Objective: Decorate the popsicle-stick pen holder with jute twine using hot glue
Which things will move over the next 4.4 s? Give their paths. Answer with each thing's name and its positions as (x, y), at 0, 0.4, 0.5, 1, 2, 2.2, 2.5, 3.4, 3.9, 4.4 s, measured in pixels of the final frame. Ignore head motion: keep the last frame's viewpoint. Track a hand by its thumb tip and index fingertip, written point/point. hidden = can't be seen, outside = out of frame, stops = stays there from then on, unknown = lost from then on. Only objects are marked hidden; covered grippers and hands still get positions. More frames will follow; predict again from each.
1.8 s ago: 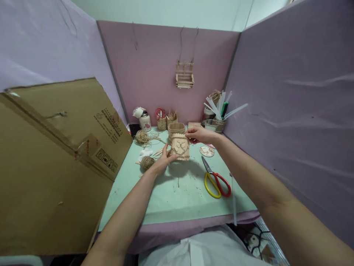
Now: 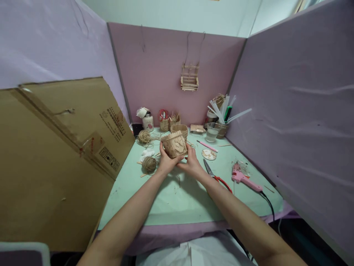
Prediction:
popsicle-stick pen holder with twine decoration: (175, 145) (184, 143) (185, 144) (184, 144) (181, 146) (181, 146) (180, 146) (181, 146) (181, 146) (185, 149)
pink hot glue gun: (242, 177) (242, 177) (242, 177) (242, 177) (242, 177) (242, 177) (242, 177) (240, 175) (246, 174) (226, 166)
right hand: (175, 164)/(185, 142) (185, 153)/(191, 142) (189, 152)/(192, 144) (191, 152)/(192, 147) (189, 159)/(192, 147) (189, 160)/(192, 148) (199, 158)/(198, 150) (242, 180)/(244, 171) (245, 176)/(246, 174) (228, 170)/(218, 171)

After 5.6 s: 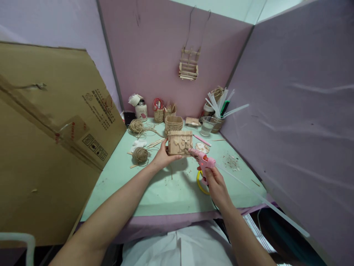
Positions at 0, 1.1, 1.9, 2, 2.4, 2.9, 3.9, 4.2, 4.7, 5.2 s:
popsicle-stick pen holder with twine decoration: (180, 143) (180, 143) (179, 143) (179, 143) (173, 138) stops
pink hot glue gun: (205, 162) (205, 162) (204, 162) (205, 163) (233, 157) (232, 168) stops
small wooden decorative piece: hidden hidden hidden hidden hidden hidden hidden (197, 139) (183, 141) (181, 141)
left hand: (182, 156)/(168, 138) (182, 157)/(168, 138) (182, 157)/(167, 137) (182, 156)/(167, 137) (177, 149)/(162, 137) (176, 148)/(162, 137) (176, 148)/(162, 137) (177, 149)/(162, 137) stops
right hand: (205, 166)/(198, 168) (204, 167)/(198, 168) (203, 167)/(198, 168) (205, 168)/(199, 168) (232, 160)/(228, 161) (222, 149)/(220, 149) (201, 134)/(201, 137) (196, 139)/(196, 138) (184, 141)/(183, 142) (182, 140)/(181, 143)

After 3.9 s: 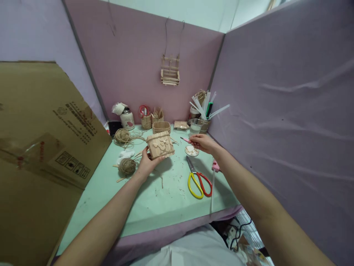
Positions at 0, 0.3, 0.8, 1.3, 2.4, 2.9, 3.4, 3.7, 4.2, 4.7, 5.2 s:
popsicle-stick pen holder with twine decoration: (160, 145) (161, 145) (161, 146) (160, 146) (159, 145) (159, 145) (159, 145) (159, 145) (162, 145) (165, 147) (170, 152)
small wooden decorative piece: hidden (183, 145) (170, 148) (169, 148) (167, 148) (167, 147) hidden hidden hidden hidden hidden
left hand: (164, 155)/(150, 145) (165, 156)/(150, 145) (166, 158)/(149, 144) (166, 158)/(148, 144) (166, 158)/(147, 144) (166, 157)/(148, 144) (166, 156)/(148, 144) (166, 156)/(150, 144) (166, 157)/(150, 143) (169, 162)/(152, 143) (169, 168)/(157, 142)
right hand: (188, 138)/(188, 141) (183, 144)/(183, 143) (171, 148)/(171, 149) (169, 147)/(168, 150) (167, 146)/(167, 148) (168, 146)/(169, 147) (169, 146)/(174, 145) (171, 144)/(177, 142) (169, 148)/(177, 142) (183, 147)/(188, 142) (190, 163)/(192, 158)

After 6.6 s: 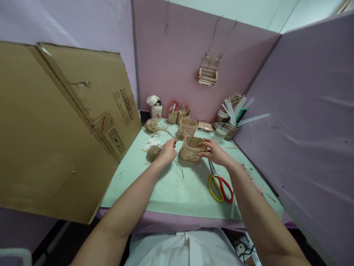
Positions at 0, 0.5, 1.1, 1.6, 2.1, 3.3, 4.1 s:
short strand of jute twine: (180, 168) (180, 168) (180, 168) (180, 168) (179, 164) (184, 162) (186, 162)
left hand: (173, 151)/(179, 142) (190, 162)/(182, 140) (193, 163)/(183, 135) (185, 147)/(180, 135) (177, 141)/(177, 139) (184, 161)/(184, 163) (185, 158)/(184, 161)
right hand: (198, 153)/(197, 147) (207, 145)/(208, 145) (207, 140)/(207, 138) (230, 139)/(231, 143) (184, 170)/(185, 171) (185, 166)/(182, 166) (188, 164)/(193, 162)

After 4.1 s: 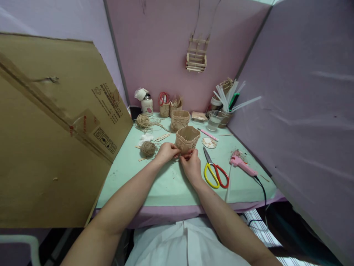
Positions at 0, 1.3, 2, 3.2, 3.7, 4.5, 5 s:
popsicle-stick pen holder with twine decoration: (187, 140) hidden (188, 139) (186, 130) (173, 123) (176, 128) (178, 128)
short strand of jute twine: (180, 154) hidden hidden (186, 154) (186, 160) (189, 158) (189, 158)
right hand: (182, 157)/(188, 153) (182, 153)/(190, 152) (183, 154)/(189, 152) (182, 156)/(192, 137) (187, 157)/(187, 154) (239, 163)/(241, 163) (236, 164)/(238, 161)

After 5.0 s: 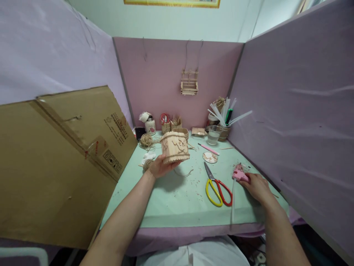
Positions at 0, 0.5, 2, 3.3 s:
pink hot glue gun: (241, 175) (249, 163) (201, 166) (201, 167)
left hand: (166, 153)/(179, 147) (169, 154)/(179, 148) (187, 161)/(166, 145) (187, 161)/(167, 145)
right hand: (240, 179)/(243, 176) (248, 167)/(240, 165) (202, 174)/(197, 172) (202, 175)/(197, 173)

